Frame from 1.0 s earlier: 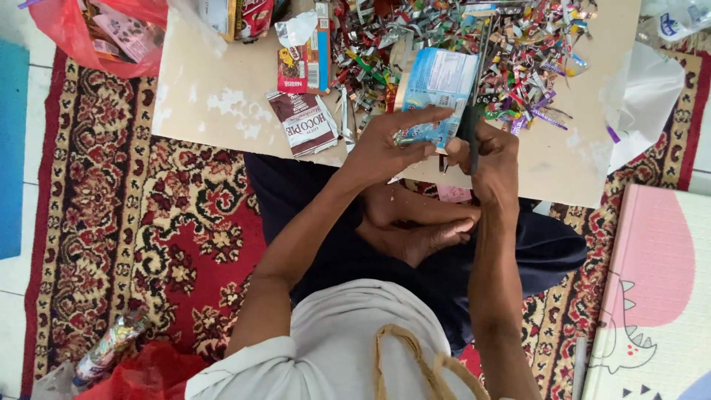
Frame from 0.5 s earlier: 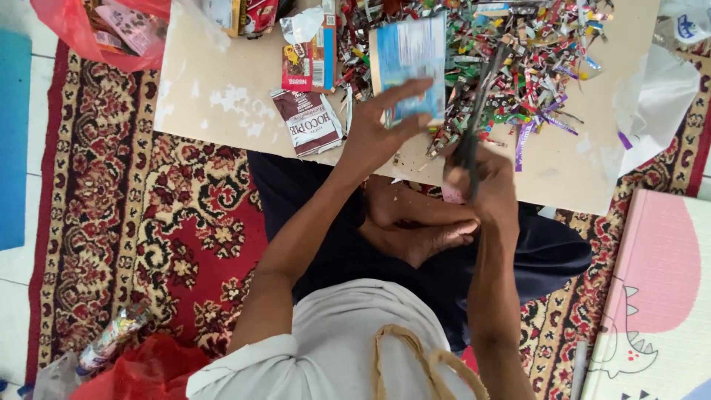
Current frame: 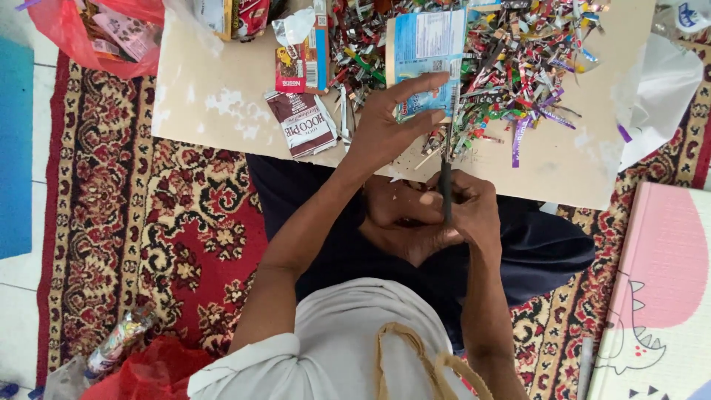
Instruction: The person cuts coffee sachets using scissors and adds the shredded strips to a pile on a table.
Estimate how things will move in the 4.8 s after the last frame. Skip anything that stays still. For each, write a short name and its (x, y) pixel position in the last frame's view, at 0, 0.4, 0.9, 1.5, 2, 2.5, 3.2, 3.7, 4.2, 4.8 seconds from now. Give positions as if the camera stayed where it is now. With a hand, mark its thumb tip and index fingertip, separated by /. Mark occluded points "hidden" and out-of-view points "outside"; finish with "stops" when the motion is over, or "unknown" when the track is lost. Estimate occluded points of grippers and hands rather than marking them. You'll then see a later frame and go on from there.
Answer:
black-handled scissors: (448, 158) (450, 156) (469, 124) (450, 153) (452, 146) (475, 98) (434, 160) (444, 156) (447, 150) (496, 98)
light blue coffee sachet: (427, 64) (436, 71) (412, 67) (433, 80) (434, 89) (434, 100) (408, 62) (429, 77) (431, 78) (436, 112)
left hand: (440, 119)/(442, 78) (443, 123)/(451, 87) (430, 118)/(435, 81) (436, 128)/(445, 94) (435, 136)/(443, 103) (429, 145)/(441, 114) (422, 114)/(423, 79) (438, 123)/(444, 93) (434, 123)/(444, 97) (430, 157)/(439, 135)
right hand: (421, 195)/(430, 190) (417, 192)/(424, 182) (430, 178)/(438, 161) (418, 193)/(422, 180) (418, 192)/(424, 181) (441, 142)/(454, 154) (410, 204)/(415, 191) (417, 199)/(423, 188) (420, 185)/(422, 184) (460, 127)/(458, 147)

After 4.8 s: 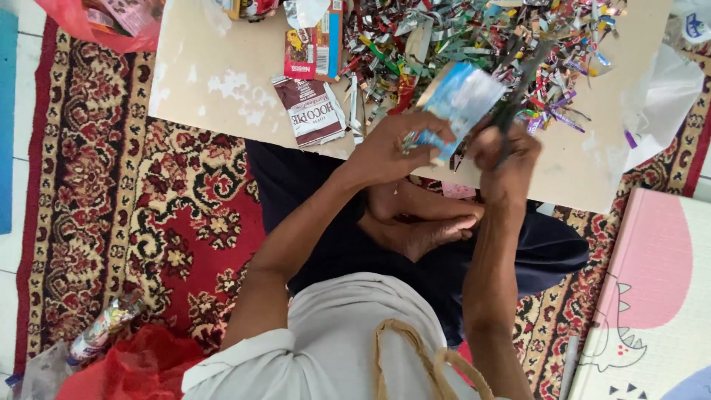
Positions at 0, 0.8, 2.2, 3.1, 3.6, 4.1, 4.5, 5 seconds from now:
black-handled scissors: (514, 98) (448, 155) (478, 117) (449, 156) (450, 157) (451, 155) (512, 98) (445, 161)
light blue coffee sachet: (455, 108) (442, 66) (448, 105) (442, 69) (444, 75) (449, 84) (443, 110) (437, 71)
left hand: (445, 153)/(456, 132) (444, 115)/(452, 92) (443, 143)/(458, 121) (443, 119)/(450, 83) (444, 123)/(449, 89) (449, 133)/(456, 98) (438, 151)/(453, 121) (442, 119)/(444, 74)
right hand: (476, 125)/(470, 146) (422, 196)/(428, 193) (442, 157)/(448, 161) (423, 198)/(430, 189) (422, 201)/(430, 197) (428, 189)/(427, 182) (473, 133)/(470, 130) (421, 202)/(429, 198)

